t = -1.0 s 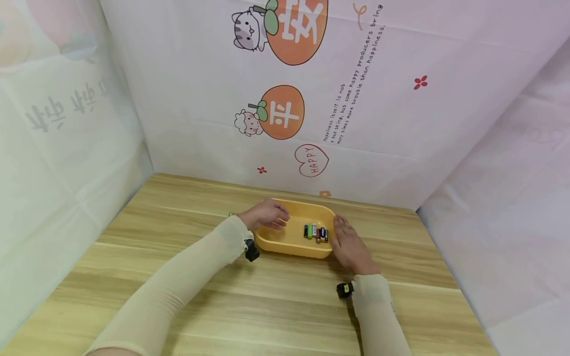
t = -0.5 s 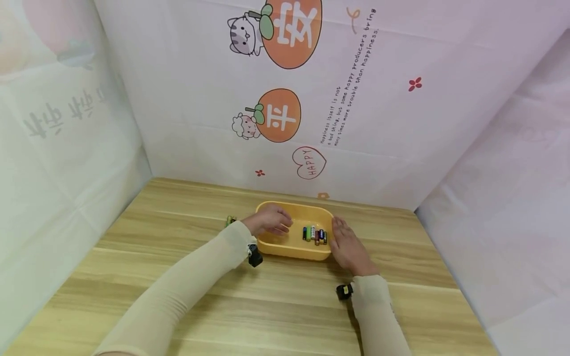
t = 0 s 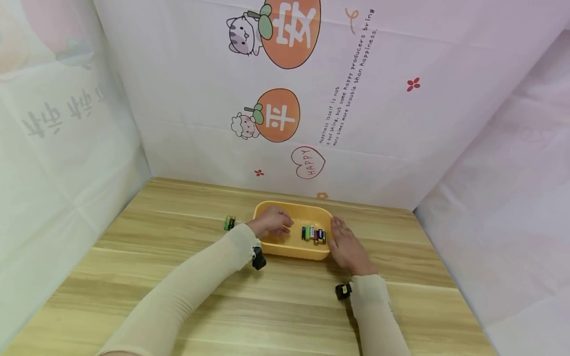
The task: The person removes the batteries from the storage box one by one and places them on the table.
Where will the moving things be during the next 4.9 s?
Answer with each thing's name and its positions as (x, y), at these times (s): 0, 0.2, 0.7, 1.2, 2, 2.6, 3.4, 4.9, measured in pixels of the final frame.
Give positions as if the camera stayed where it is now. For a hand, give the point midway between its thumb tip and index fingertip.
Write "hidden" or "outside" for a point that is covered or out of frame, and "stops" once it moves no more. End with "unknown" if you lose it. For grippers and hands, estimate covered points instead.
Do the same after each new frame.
left hand: (298, 222) (299, 221) (304, 224) (305, 229) (305, 233) (306, 236) (303, 234) (314, 228)

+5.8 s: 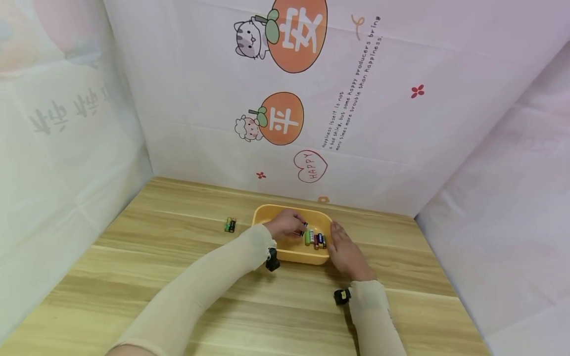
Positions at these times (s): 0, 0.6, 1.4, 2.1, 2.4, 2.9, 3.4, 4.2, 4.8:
black and blue battery: (304, 227) (288, 226) (265, 219) (243, 215) (235, 216) (226, 219) (224, 223) stops
left hand: (312, 227) (298, 223) (273, 216) (250, 212) (243, 212) (232, 216) stops

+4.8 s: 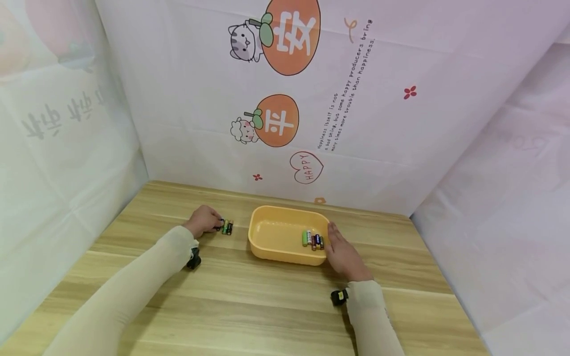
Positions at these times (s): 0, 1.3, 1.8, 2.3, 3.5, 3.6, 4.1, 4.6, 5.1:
left hand: (228, 222) (230, 215) (242, 210) (259, 209) (291, 220) (292, 221) (297, 225) (306, 232) (309, 236)

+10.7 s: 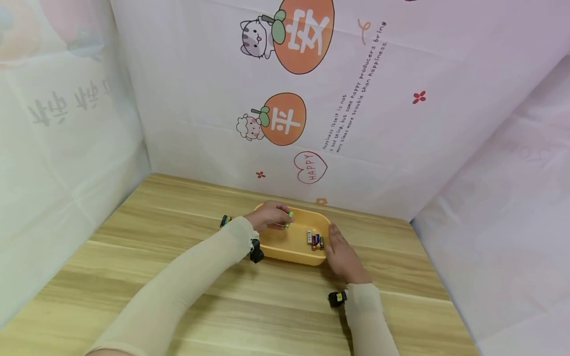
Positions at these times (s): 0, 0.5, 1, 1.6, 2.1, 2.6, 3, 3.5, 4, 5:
light green battery: (289, 220) (274, 212) (251, 211) (233, 209) (218, 213) (215, 217) (215, 222) (217, 222) stops
left hand: (298, 217) (283, 209) (259, 208) (242, 207) (226, 211) (224, 215) (225, 216) (226, 217) (225, 217) (230, 205)

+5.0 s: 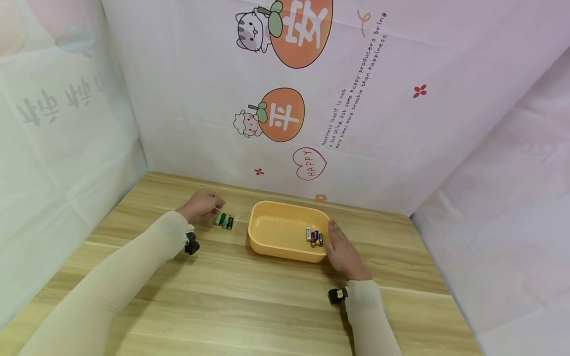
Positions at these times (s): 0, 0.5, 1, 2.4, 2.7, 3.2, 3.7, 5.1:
left hand: (229, 203) (252, 197) (284, 206) (299, 221) (301, 223) (304, 228) (305, 231) (312, 231)

